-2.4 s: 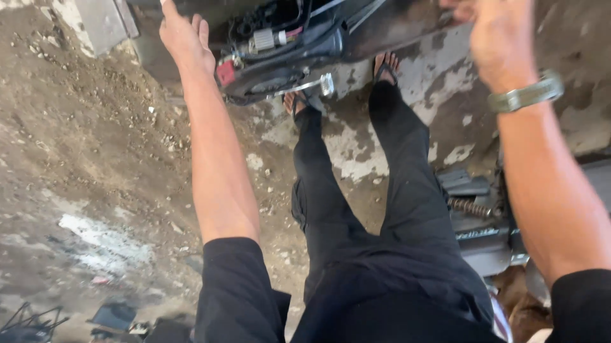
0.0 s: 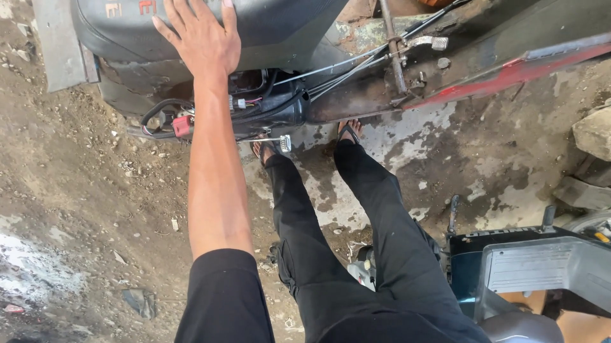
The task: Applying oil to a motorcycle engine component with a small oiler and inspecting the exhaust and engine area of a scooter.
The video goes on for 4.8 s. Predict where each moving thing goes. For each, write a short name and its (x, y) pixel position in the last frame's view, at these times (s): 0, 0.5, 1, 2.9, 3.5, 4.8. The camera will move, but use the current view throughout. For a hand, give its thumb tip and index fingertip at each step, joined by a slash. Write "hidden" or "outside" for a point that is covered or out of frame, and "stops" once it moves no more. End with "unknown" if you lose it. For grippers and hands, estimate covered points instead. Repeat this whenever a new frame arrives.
old scooter with black BRIDE seat: (320, 48) (315, 58) (300, 74) (104, 134) (96, 142) outside
left hand: (224, 1)/outside (216, 22)/(178, 2) (246, 59)/(208, 40) outside (40, 64)/(49, 64) outside

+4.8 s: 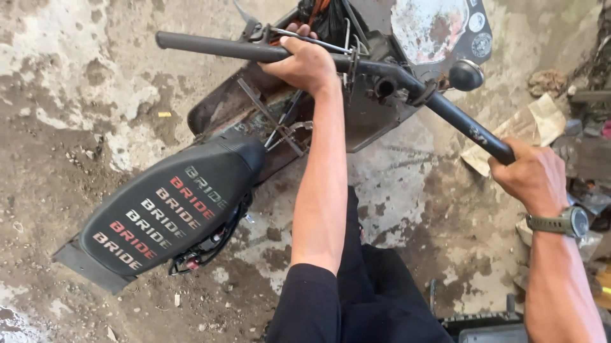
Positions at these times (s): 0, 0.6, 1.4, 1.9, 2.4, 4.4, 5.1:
old scooter with black BRIDE seat: (277, 133) (321, 70) (356, 31) (361, 11) (347, 7) (316, 33) (312, 31)
left hand: (272, 64)/(258, 60) outside (340, 32)/(299, 42) outside/(302, 3) outside outside outside
right hand: (496, 158)/(501, 157) (533, 73)/(532, 73) outside outside outside unknown

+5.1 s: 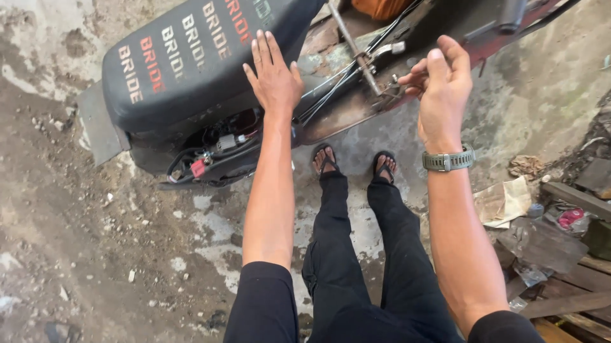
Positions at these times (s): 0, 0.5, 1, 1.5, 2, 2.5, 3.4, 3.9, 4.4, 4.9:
old scooter with black BRIDE seat: (315, 71) (239, 179) stops
left hand: (293, 64)/(267, 34) (331, 174)/(320, 160) (315, 202)/(310, 197) (318, 221)/(316, 215) (276, 214)/(274, 212) (225, 194)/(222, 198) (205, 201)/(200, 187) (207, 187)/(206, 181) stops
right hand: (437, 54)/(439, 42) (364, 148)/(362, 143) (372, 197)/(366, 195) (366, 207)/(359, 206) (324, 177)/(320, 177) (295, 147)/(290, 144) (280, 153)/(277, 143) (271, 154)/(269, 142) stops

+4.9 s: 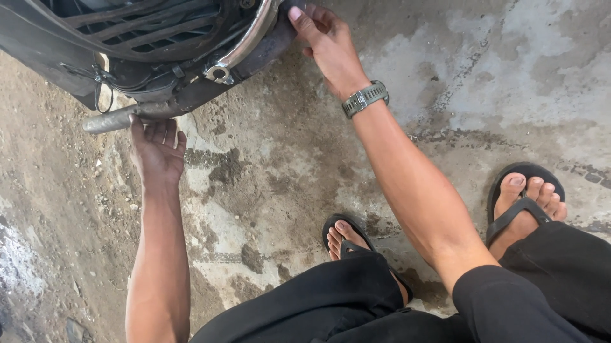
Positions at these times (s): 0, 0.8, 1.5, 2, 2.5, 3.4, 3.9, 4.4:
right hand: (295, 15)/(300, 8) (300, 22)/(306, 16) (303, 25)/(304, 21) (295, 31)/(297, 29) (301, 28)/(305, 22) (305, 43)/(302, 39) (298, 34)/(301, 28) (296, 34)/(298, 28)

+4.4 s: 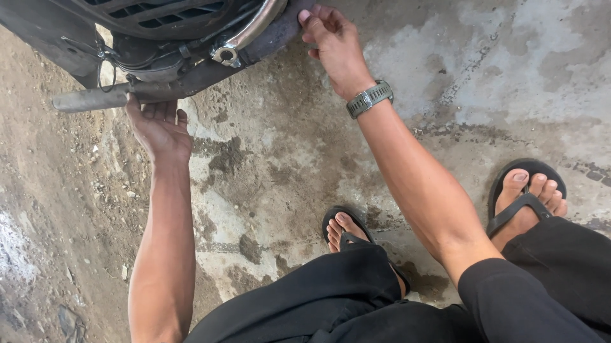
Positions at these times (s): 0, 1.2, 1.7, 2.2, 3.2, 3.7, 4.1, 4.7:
left hand: (129, 98)/(151, 90) (139, 110)/(169, 100) (221, 117)/(230, 113) (133, 107)/(168, 98) (146, 87)/(157, 90) (138, 100)/(169, 97) (139, 114)/(167, 103) (155, 116)/(186, 106)
right hand: (304, 16)/(306, 11) (318, 11)/(318, 6) (330, 31)/(325, 24) (319, 1)/(316, 4) (310, 9)/(314, 17) (344, 3)/(338, 8) (365, 16)/(347, 24) (368, 31)/(351, 36)

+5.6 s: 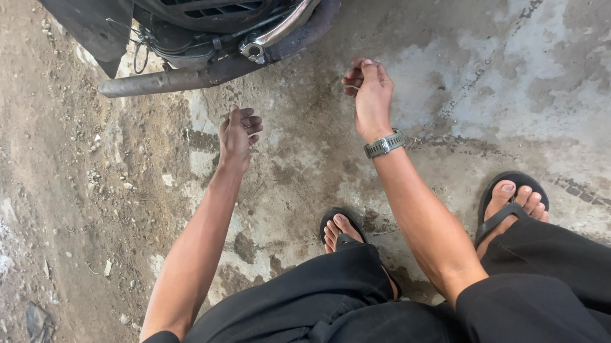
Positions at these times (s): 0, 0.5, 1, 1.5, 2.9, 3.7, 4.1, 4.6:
left hand: (234, 108)/(254, 111) (237, 107)/(253, 111) (240, 107)/(254, 111) (215, 108)/(228, 106) (168, 82)/(191, 82) (182, 82)/(200, 84) (201, 101)/(224, 105) (309, 77)/(304, 59)
right hand: (367, 62)/(354, 65) (363, 66)/(352, 68) (359, 70)/(347, 71) (356, 59)/(348, 58) (355, 38)/(347, 33) (368, 32)/(359, 33) outside outside

